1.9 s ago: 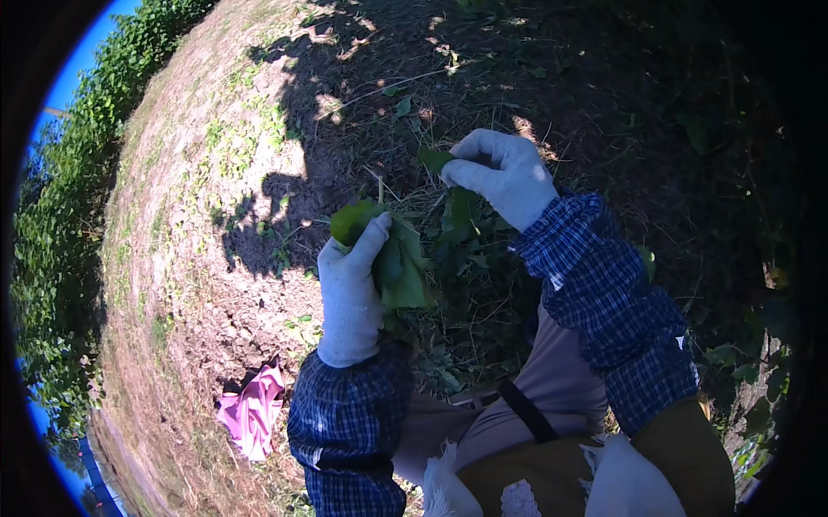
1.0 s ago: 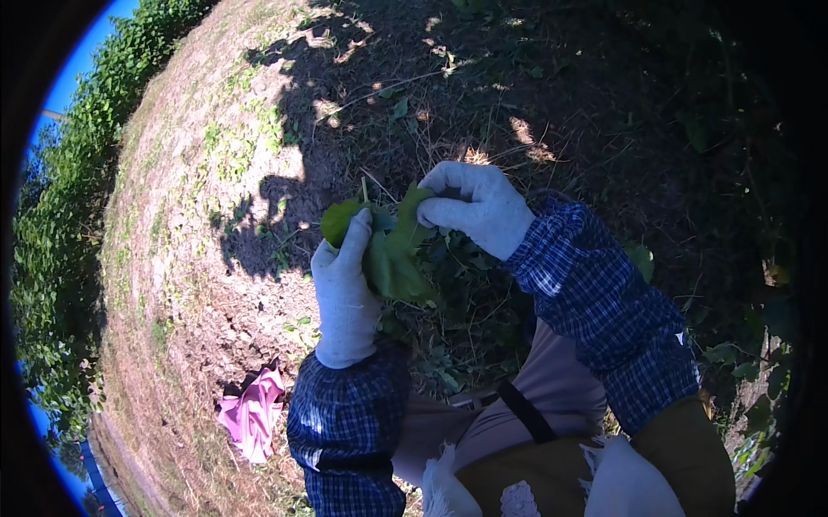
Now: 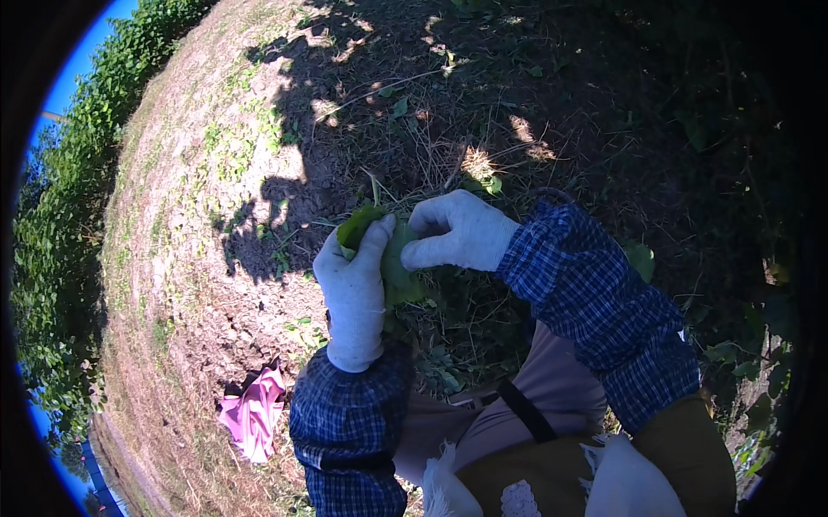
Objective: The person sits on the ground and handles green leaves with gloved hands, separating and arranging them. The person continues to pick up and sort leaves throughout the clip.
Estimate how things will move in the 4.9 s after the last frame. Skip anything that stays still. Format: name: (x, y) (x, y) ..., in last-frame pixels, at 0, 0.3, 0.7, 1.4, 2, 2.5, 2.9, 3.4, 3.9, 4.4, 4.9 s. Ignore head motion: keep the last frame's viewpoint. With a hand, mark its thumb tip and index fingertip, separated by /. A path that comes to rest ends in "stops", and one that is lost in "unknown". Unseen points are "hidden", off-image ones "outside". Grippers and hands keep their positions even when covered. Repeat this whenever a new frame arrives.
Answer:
bunch of large green leaves: (388, 253) (389, 251) (373, 255) (390, 251) (383, 253) (378, 250) (384, 250) (389, 248) (401, 237) stops
pale green leaf piece: (401, 246) (404, 242) (418, 226) hidden hidden hidden hidden hidden hidden hidden hidden
small green leaf piece: hidden hidden hidden (407, 211) (419, 225) (413, 196) hidden hidden hidden hidden hidden
left hand: (382, 222)/(383, 212) (382, 219)/(381, 211) (362, 216)/(359, 209) (396, 225)/(393, 212) (388, 232)/(383, 217) (364, 221)/(370, 210) (364, 214)/(374, 207) (354, 210)/(376, 203) (390, 230)/(378, 210) (386, 235)/(374, 213) (385, 242)/(378, 217)
right hand: (405, 262)/(413, 248) (408, 254)/(412, 244) (420, 228)/(424, 224) (408, 238)/(408, 225) (429, 244)/(418, 222) (441, 197)/(435, 180) (417, 230)/(410, 194) (416, 248)/(405, 216) (434, 198)/(420, 185) (427, 187)/(422, 173) (418, 217)/(419, 194)

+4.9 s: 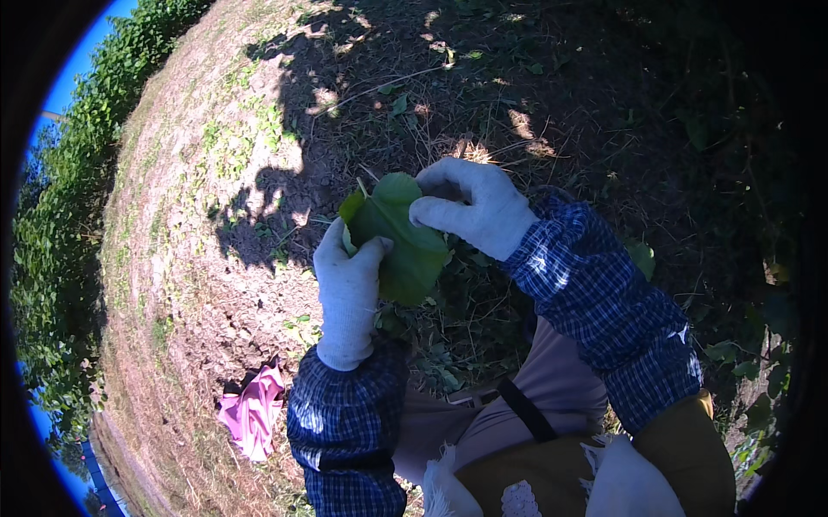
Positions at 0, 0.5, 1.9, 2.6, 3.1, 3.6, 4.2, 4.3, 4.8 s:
bunch of large green leaves: (400, 238) (400, 243) (386, 243) (397, 256) (401, 259) (405, 263) (404, 260) (407, 261) (396, 259)
left hand: (384, 239)/(377, 214) (385, 225)/(384, 211) (375, 230)/(370, 209) (391, 238)/(382, 210) (394, 237)/(387, 210) (400, 243)/(388, 213) (398, 240)/(385, 210) (400, 241)/(388, 210) (388, 239)/(375, 210)
right hand: (417, 213)/(418, 191) (436, 194)/(423, 174) (445, 194)/(422, 171) (455, 156)/(446, 155) (433, 213)/(407, 196) (457, 160)/(445, 150) (417, 237)/(427, 226) (421, 235)/(429, 221) (453, 169)/(455, 172)

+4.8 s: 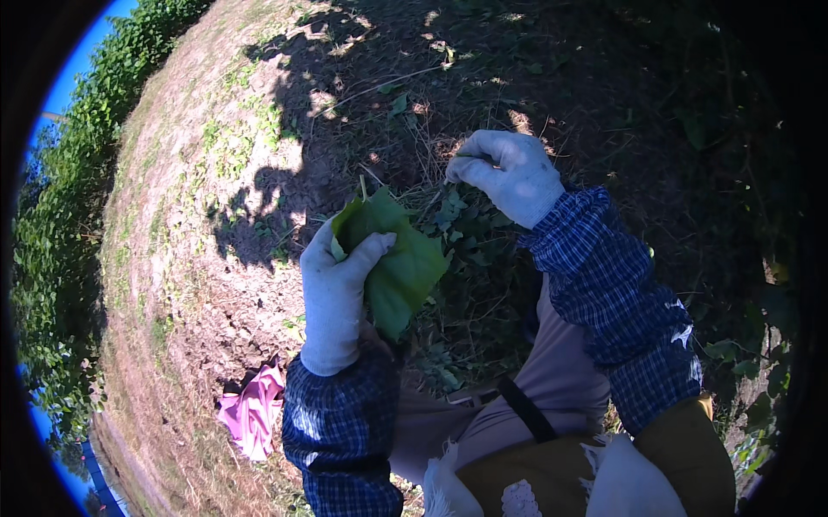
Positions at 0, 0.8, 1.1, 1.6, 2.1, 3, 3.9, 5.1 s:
bunch of large green leaves: (396, 257) (400, 252) (379, 250) (385, 251) (367, 246) (374, 249) (403, 263) (402, 240)
bunch of torn green leaf pieces: hidden hidden (465, 147) (435, 228) (466, 162) (455, 172) (445, 178) (433, 207)
left hand: (388, 237)/(375, 208) (392, 226)/(374, 199) (372, 228)/(354, 203) (376, 227)/(357, 201) (356, 222)/(338, 203) (367, 225)/(345, 204) (387, 231)/(371, 206) (412, 245)/(390, 202)
right hand: (452, 168)/(454, 171) (420, 225)/(429, 218) (446, 161)/(452, 172) (411, 249)/(421, 241) (442, 180)/(449, 184) (436, 188)/(446, 186) (432, 184)/(440, 180) (415, 227)/(422, 223)

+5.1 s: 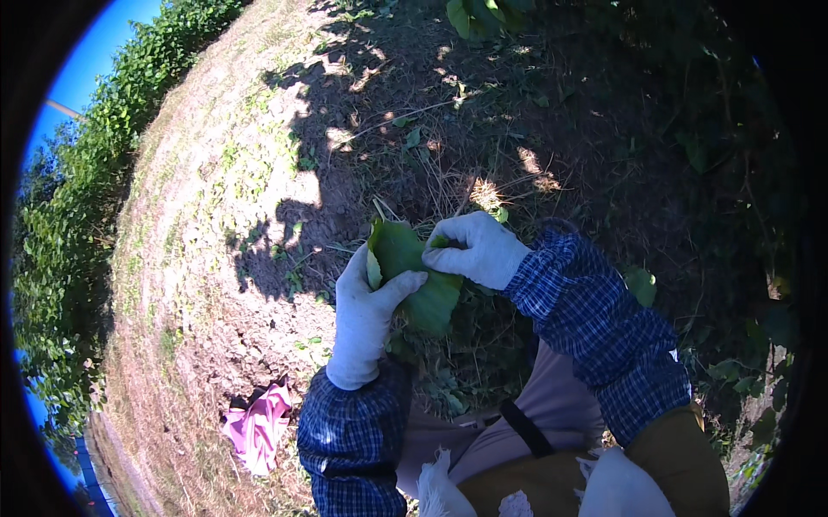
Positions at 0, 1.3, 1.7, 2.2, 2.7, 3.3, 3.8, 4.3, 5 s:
bunch of large green leaves: (413, 271) (383, 267) (397, 268) (355, 260) (406, 269) (416, 278) (425, 285) (414, 290) (419, 285)
bunch of torn green leaf pieces: (441, 242) (451, 214) (434, 252) (451, 220) (438, 235) (450, 228) (448, 239) (470, 190) (442, 232)
left hand: (422, 276)/(403, 237) (388, 263)/(370, 238) (398, 263)/(382, 238) (359, 253)/(342, 236) (410, 267)/(392, 240) (422, 274)/(405, 244) (433, 281)/(417, 247) (418, 283)/(408, 249) (424, 277)/(408, 244)
right hand: (425, 260)/(431, 256) (436, 229)/(439, 228) (422, 274)/(426, 266) (434, 237)/(435, 232) (423, 258)/(425, 239) (438, 234)/(443, 224) (422, 259)/(428, 249) (454, 203)/(457, 202) (424, 251)/(427, 244)

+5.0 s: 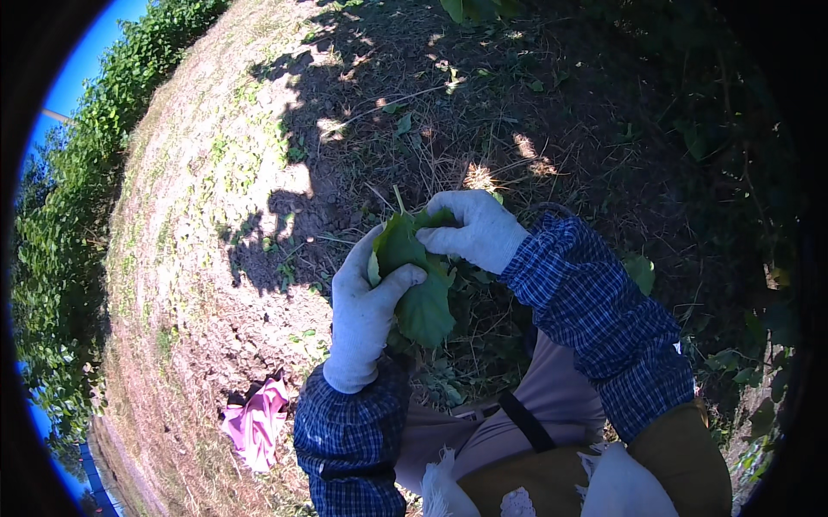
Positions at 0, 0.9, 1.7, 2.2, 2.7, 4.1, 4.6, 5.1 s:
bunch of large green leaves: (414, 275) (413, 295) (396, 280) (379, 275) (386, 254) (399, 260) (403, 261) (388, 258)
bunch of torn green leaf pieces: (437, 218) (437, 210) (436, 236) (460, 171) (434, 212) (441, 215) (439, 216) (465, 175)
left hand: (418, 267)/(401, 233) (425, 284)/(428, 268) (402, 260)/(399, 247) (379, 257)/(379, 239) (374, 248)/(371, 222) (391, 265)/(398, 245) (397, 262)/(395, 244) (380, 256)/(386, 239)
right hand: (418, 239)/(421, 232) (432, 220)/(435, 203) (422, 257)/(425, 247) (447, 185)/(444, 184) (426, 233)/(415, 221) (427, 236)/(422, 228) (425, 228)/(415, 224) (451, 181)/(442, 179)

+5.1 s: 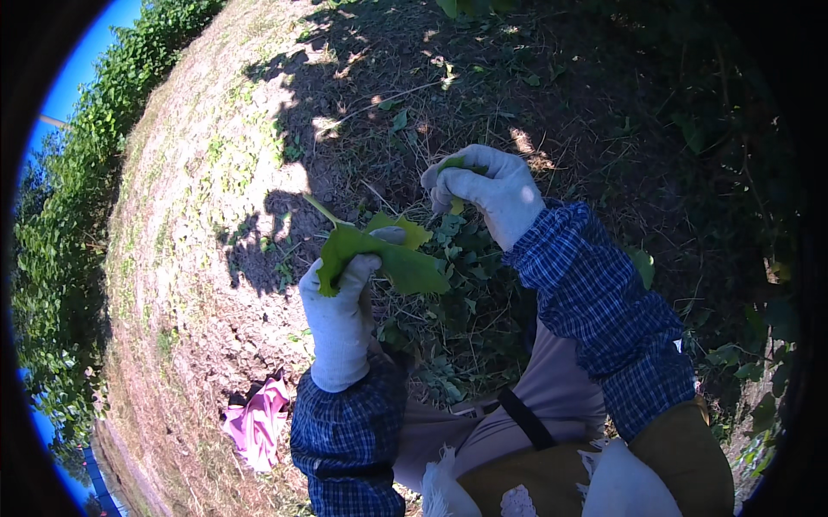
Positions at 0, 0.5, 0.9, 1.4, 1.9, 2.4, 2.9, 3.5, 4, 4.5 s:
bunch of large green leaves: (380, 256) (388, 254) (400, 258) (369, 254) (388, 259) (374, 260) (390, 262) (408, 268) (412, 268) (394, 259)
bunch of torn green leaf pieces: (458, 171) (437, 203) (431, 223) (445, 187) (429, 210) (429, 201) (422, 213) (423, 217) (425, 224) (437, 196)
left hand: (373, 254)/(379, 237) (382, 259)/(379, 232) (388, 265)/(393, 247) (371, 257)/(380, 241) (389, 259)/(396, 243) (389, 256)/(395, 233) (396, 265)/(402, 252) (410, 264)/(414, 246) (405, 273)/(408, 258) (398, 260)/(409, 248)
right hand: (443, 177)/(435, 175) (422, 223)/(416, 215) (424, 238)/(417, 225) (429, 208)/(419, 200) (419, 229)/(409, 222) (432, 198)/(423, 195) (422, 215)/(415, 211) (420, 226)/(411, 219) (415, 239)/(408, 234) (433, 191)/(423, 188)

